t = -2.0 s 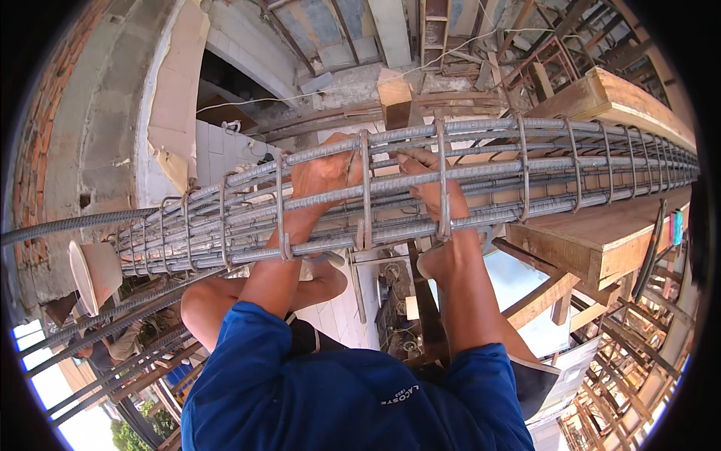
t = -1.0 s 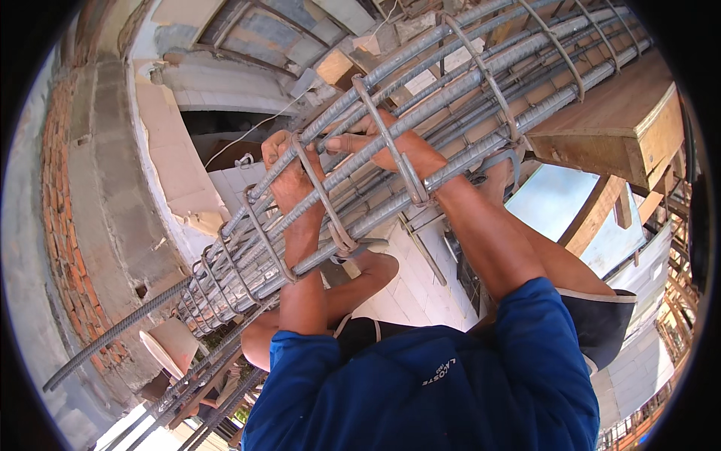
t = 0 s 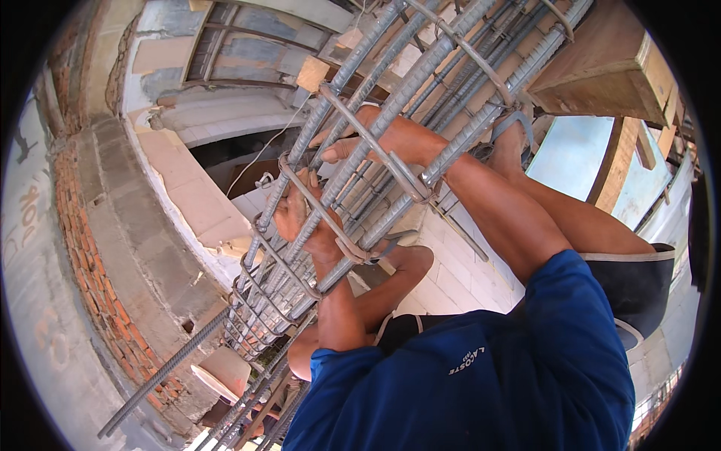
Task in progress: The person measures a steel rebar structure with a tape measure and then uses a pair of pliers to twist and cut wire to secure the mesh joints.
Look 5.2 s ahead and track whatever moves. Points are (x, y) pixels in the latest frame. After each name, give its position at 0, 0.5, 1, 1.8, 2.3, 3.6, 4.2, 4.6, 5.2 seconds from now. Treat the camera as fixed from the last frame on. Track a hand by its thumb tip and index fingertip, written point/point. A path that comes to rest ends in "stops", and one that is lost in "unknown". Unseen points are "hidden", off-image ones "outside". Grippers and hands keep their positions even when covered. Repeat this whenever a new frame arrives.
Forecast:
thin tie wire: (312, 165) (317, 161) (323, 150) (312, 144) (314, 140) (344, 168) hidden hidden (332, 153)
left hand: (313, 183)/(304, 174) (331, 182)/(325, 171) (332, 160)/(326, 148) (305, 134)/(297, 136) (317, 139)/(307, 128) (336, 191)/(330, 179) (312, 170)/(316, 149) (326, 159)/(317, 137) (329, 158)/(320, 146)
right hand: (329, 158)/(320, 145) (325, 158)/(318, 141) (337, 151)/(328, 143) (340, 152)/(331, 141) (340, 153)/(330, 140) (338, 143)/(340, 144) (361, 119)/(360, 126) (345, 131)/(345, 133) (333, 147)/(357, 151)

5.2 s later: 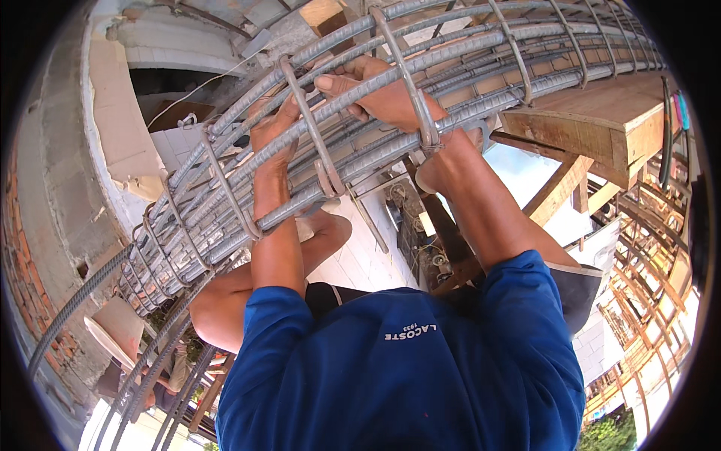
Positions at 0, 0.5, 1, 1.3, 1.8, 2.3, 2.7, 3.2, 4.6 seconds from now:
thin tie wire: (306, 90) (289, 86) (284, 91) (283, 94) (300, 100) (320, 93) (318, 102) (319, 97) hidden
left hand: (300, 94)/(290, 82) (294, 94)/(288, 77) (298, 91)/(293, 80) (294, 95)/(291, 87) (296, 95)/(289, 85) (304, 92)/(294, 76) (304, 94)/(294, 78) (309, 93)/(300, 81) (293, 86)/(301, 93)
right hand: (318, 82)/(333, 98) (294, 78)/(318, 123) (288, 85)/(306, 123) (284, 84)/(300, 126) (298, 89)/(305, 121) (333, 97)/(342, 98) (333, 86)/(326, 110) (330, 92)/(337, 100) (421, 121)/(417, 107)

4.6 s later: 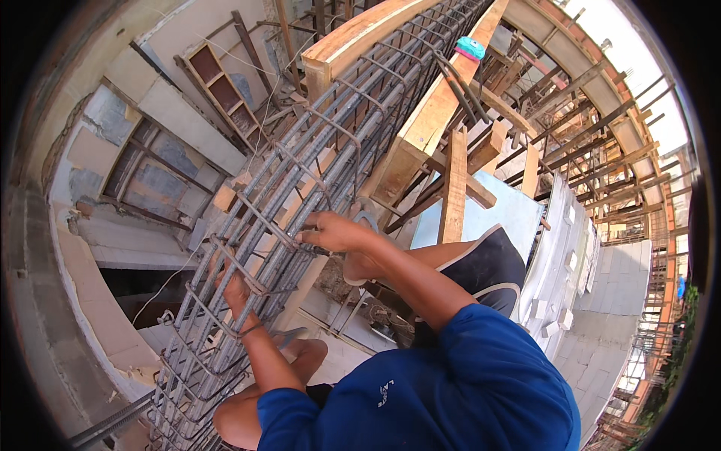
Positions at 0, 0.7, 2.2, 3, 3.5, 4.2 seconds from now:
long dark metal pliers: (461, 88) (456, 72) (312, 280) (298, 259) (307, 266) (307, 280)
left hand: (227, 256)/(235, 259) (237, 244)/(232, 238) (231, 253)/(223, 248) (236, 246)/(232, 239) (234, 245)/(234, 239) (233, 274)/(236, 261)
right hand: (298, 239)/(296, 232) (466, 93)/(463, 75) (315, 292)/(295, 265) (311, 288)/(289, 263) (307, 278)/(294, 261) (287, 280)/(283, 279)

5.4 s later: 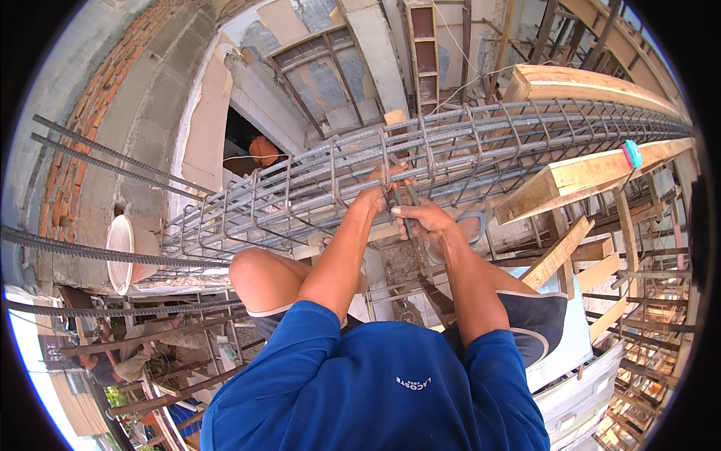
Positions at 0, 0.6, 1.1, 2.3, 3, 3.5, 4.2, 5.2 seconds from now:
long dark metal pliers: (406, 212) (407, 202) (401, 210) (396, 210) (415, 202) (419, 210) (416, 208) (431, 213)
left hand: (404, 162)/(408, 169) (408, 160)/(411, 174) (403, 157)/(407, 174) (402, 163)/(404, 175) (409, 160)/(418, 171) (422, 185)/(428, 183) (393, 195)/(391, 198) (431, 195)/(430, 208)
right hand: (398, 210)/(397, 211) (400, 220)/(412, 207) (424, 206)/(425, 199) (442, 193)/(447, 191) (418, 201)/(412, 205) (415, 209)/(408, 214) (411, 218)/(408, 215) (419, 230)/(437, 203)

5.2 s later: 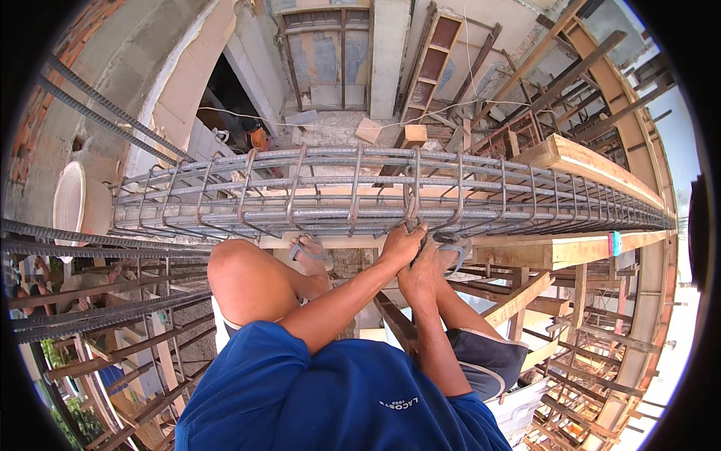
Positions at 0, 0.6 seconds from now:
left hand: (427, 225)/(418, 235) (432, 232)/(435, 237)
right hand: (406, 257)/(431, 235) (437, 249)/(420, 249)

